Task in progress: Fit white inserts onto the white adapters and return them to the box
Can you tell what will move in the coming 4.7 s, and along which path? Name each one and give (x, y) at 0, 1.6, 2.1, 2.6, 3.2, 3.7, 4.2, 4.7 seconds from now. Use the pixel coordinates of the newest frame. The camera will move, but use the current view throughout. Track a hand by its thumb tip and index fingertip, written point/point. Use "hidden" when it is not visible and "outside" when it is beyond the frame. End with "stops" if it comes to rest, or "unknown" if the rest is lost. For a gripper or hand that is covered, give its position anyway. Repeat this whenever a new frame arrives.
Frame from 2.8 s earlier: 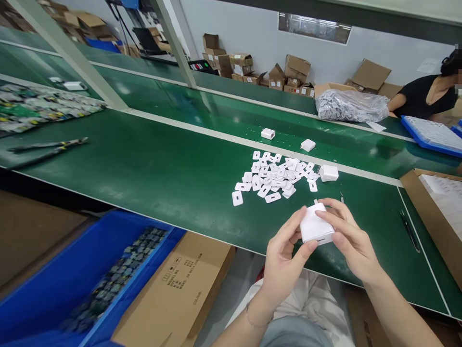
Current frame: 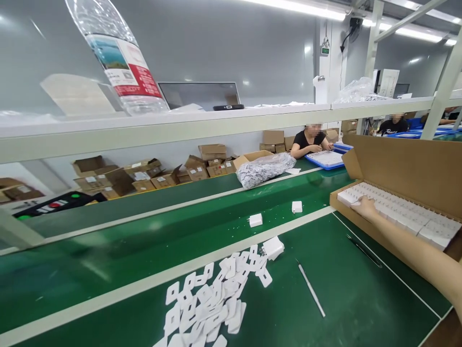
white USB adapter: (256, 220) (290, 262) (278, 309) outside outside outside outside outside
right hand: (349, 202)/(355, 200) (296, 268)/(280, 257) (289, 320)/(271, 308) outside outside outside outside outside

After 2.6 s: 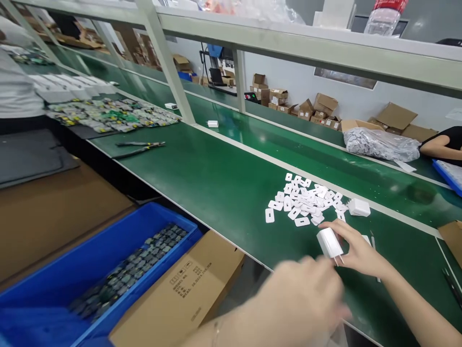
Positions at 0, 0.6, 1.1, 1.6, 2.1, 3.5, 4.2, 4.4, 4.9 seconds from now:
white USB adapter: (329, 242) (290, 252) (284, 265) (307, 271) (330, 288) (368, 280) (454, 288) outside (427, 268)
white slotted insert: hidden hidden (302, 223) (315, 269) (332, 288) (375, 300) (393, 282) (398, 278) (411, 266)
left hand: (337, 313)/(334, 288) (287, 267)/(296, 249) (290, 268)/(282, 261) (311, 278)/(308, 256) (324, 293)/(341, 297) (376, 299)/(356, 261) (386, 268)/(410, 296) unknown
right hand: (323, 261)/(318, 228) (288, 275)/(287, 237) (305, 227)/(300, 226) (322, 282)/(306, 266) (336, 298)/(320, 265) (400, 318)/(401, 300) outside outside (438, 279)/(429, 253)

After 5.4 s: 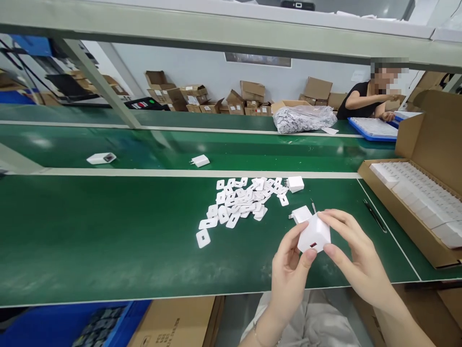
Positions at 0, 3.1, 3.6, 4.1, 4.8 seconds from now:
white USB adapter: (295, 183) (274, 216) (263, 235) (251, 256) (243, 277)
white USB adapter: (200, 161) (200, 161) (260, 159) (310, 171) (324, 184)
left hand: (312, 245)/(306, 222) (254, 256)/(247, 237) unknown
right hand: (324, 244)/(316, 218) (279, 226)/(266, 211) (268, 166)/(259, 159) (316, 177)/(312, 170) (265, 199)/(266, 195)

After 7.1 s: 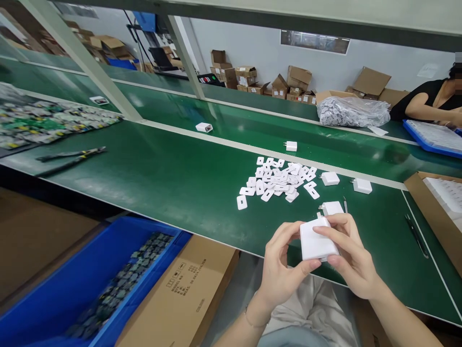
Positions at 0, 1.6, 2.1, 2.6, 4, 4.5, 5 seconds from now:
white USB adapter: (318, 239) (452, 212) hidden hidden hidden hidden hidden
white USB adapter: (291, 146) (291, 146) (338, 136) (306, 202) (290, 244) (291, 249) (318, 241)
white slotted insert: hidden hidden hidden hidden (291, 245) (293, 251) (318, 258)
right hand: (327, 258)/(312, 232) (451, 216)/(457, 213) (340, 163)/(332, 154) (311, 209)/(294, 184) (299, 253)/(289, 238) (305, 249)/(293, 235) (326, 259)/(324, 227)

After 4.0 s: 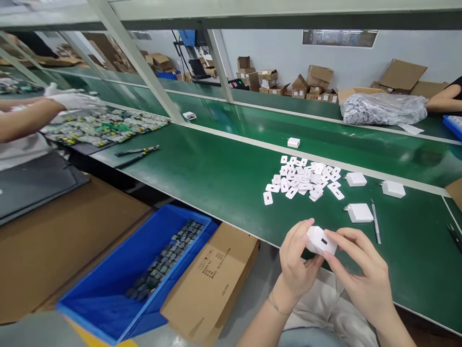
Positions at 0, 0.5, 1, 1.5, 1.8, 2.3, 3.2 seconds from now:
white USB adapter: (320, 241) (320, 246) (349, 241) (368, 245) (381, 259) outside (437, 266)
white slotted insert: (323, 241) (323, 248) (351, 258) (374, 263) (373, 262) outside (450, 293)
left hand: (325, 249)/(309, 235) (332, 249)/(329, 248) (350, 251)/(343, 221) (372, 259)/(356, 225) (369, 245)/(376, 242) (408, 236)/(416, 246) (436, 292)/(413, 238)
right hand: (330, 250)/(323, 234) (336, 247)/(321, 232) (359, 259)/(357, 226) (392, 264)/(365, 249) (384, 274)/(389, 249) outside outside/(445, 277)

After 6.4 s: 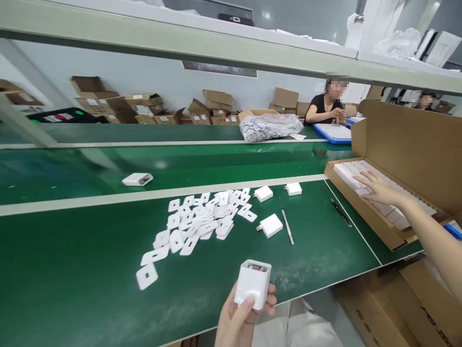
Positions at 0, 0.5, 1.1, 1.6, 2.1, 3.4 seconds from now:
white USB adapter: (253, 283) (245, 294) (227, 286) (172, 328) (180, 324) (215, 323)
white slotted insert: hidden hidden (222, 227) (228, 224) (206, 238) outside
left hand: (255, 284)/(257, 274) (254, 296)/(251, 278) (233, 290)/(230, 273) (179, 333)/(173, 315) (188, 325)/(188, 306) (234, 318)/(205, 308)

